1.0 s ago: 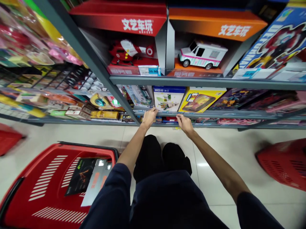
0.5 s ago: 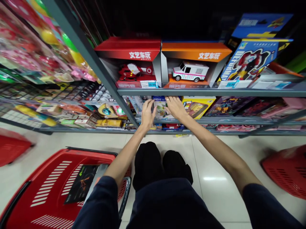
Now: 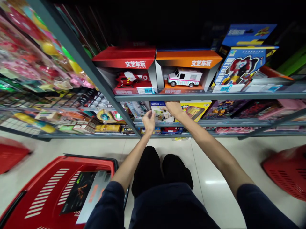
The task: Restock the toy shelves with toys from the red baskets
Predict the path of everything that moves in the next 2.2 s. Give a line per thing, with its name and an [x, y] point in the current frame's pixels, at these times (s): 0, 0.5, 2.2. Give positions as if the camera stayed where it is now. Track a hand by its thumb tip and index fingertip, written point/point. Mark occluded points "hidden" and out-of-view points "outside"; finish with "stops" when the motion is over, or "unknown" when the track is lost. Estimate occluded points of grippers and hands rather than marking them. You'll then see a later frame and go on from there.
right hand: [162, 109]/[165, 103] [162, 109]/[166, 107] [144, 190]/[137, 179]

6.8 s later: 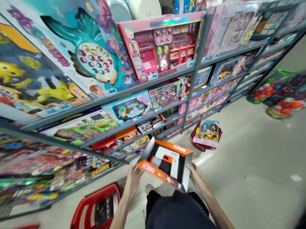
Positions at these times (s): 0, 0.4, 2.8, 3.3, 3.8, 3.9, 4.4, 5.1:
orange and grey toy gun box: [166, 163] [187, 142] [156, 119] stops
left hand: [138, 165]/[143, 164] [186, 161]/[178, 156] [153, 123]/[154, 125] [153, 123]/[154, 125] [153, 122]/[154, 125] [153, 122]/[154, 124] [153, 123]/[155, 125] [167, 157]/[170, 158]
right hand: [187, 163]/[187, 161] [198, 154]/[199, 149] [163, 117]/[163, 119] [162, 117]/[163, 119] [161, 116]/[162, 118] [161, 116]/[162, 118] [161, 116]/[163, 118] [163, 137]/[161, 137]

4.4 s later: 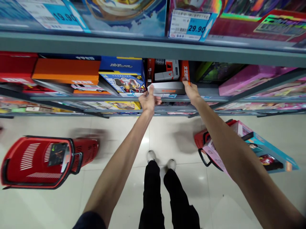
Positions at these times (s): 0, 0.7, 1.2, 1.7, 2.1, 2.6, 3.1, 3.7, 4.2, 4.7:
orange and grey toy gun box: [66, 159] [66, 159] [66, 159] [66, 159] [66, 159] [66, 159] [49, 156] [12, 224] hidden [204, 190]
left hand: [152, 83]/[154, 91] [146, 164]/[151, 169] [127, 208]/[132, 209] [114, 192]/[116, 194] [104, 177]/[108, 174] [51, 166]/[48, 167] [40, 166]/[35, 163] outside unknown
right hand: [181, 77]/[181, 84] [158, 130]/[154, 126] [146, 194]/[144, 191] [171, 100]/[174, 95] [160, 145]/[161, 145] unknown

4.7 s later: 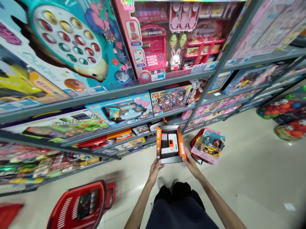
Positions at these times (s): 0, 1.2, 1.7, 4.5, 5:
orange and grey toy gun box: [170, 144] [157, 124] stops
left hand: [161, 161]/[162, 159] [151, 127]/[151, 129] [151, 129]/[150, 129] unknown

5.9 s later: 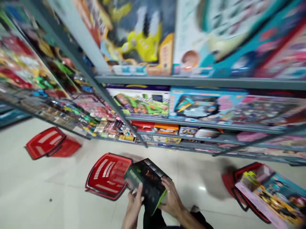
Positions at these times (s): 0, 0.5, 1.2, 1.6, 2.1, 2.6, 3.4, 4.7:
black and green toy bicycle box: [147, 183] outside outside outside [268, 154] [243, 137] [237, 135] [227, 130]
left hand: [140, 183]/[140, 183] outside/[231, 214] outside outside [262, 156]/[250, 154] unknown
right hand: [159, 201]/[161, 181] outside outside outside [291, 160]/[280, 153] [267, 142]/[257, 141] [255, 140]/[251, 137] [239, 143]/[234, 143]

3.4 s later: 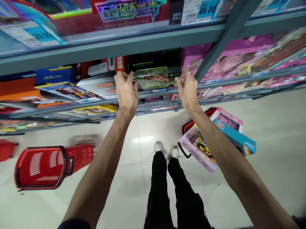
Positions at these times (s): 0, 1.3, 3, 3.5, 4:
black and green toy bicycle box: [155, 73] [153, 70] [151, 78] stops
blue and yellow action figure box: [229, 139] [229, 139] [229, 139] [222, 177] outside
left hand: [142, 78]/[136, 71] [152, 92]/[154, 92] [150, 193]/[149, 192] outside unknown
right hand: [177, 75]/[179, 71] [168, 90]/[165, 90] [224, 172]/[232, 166] unknown

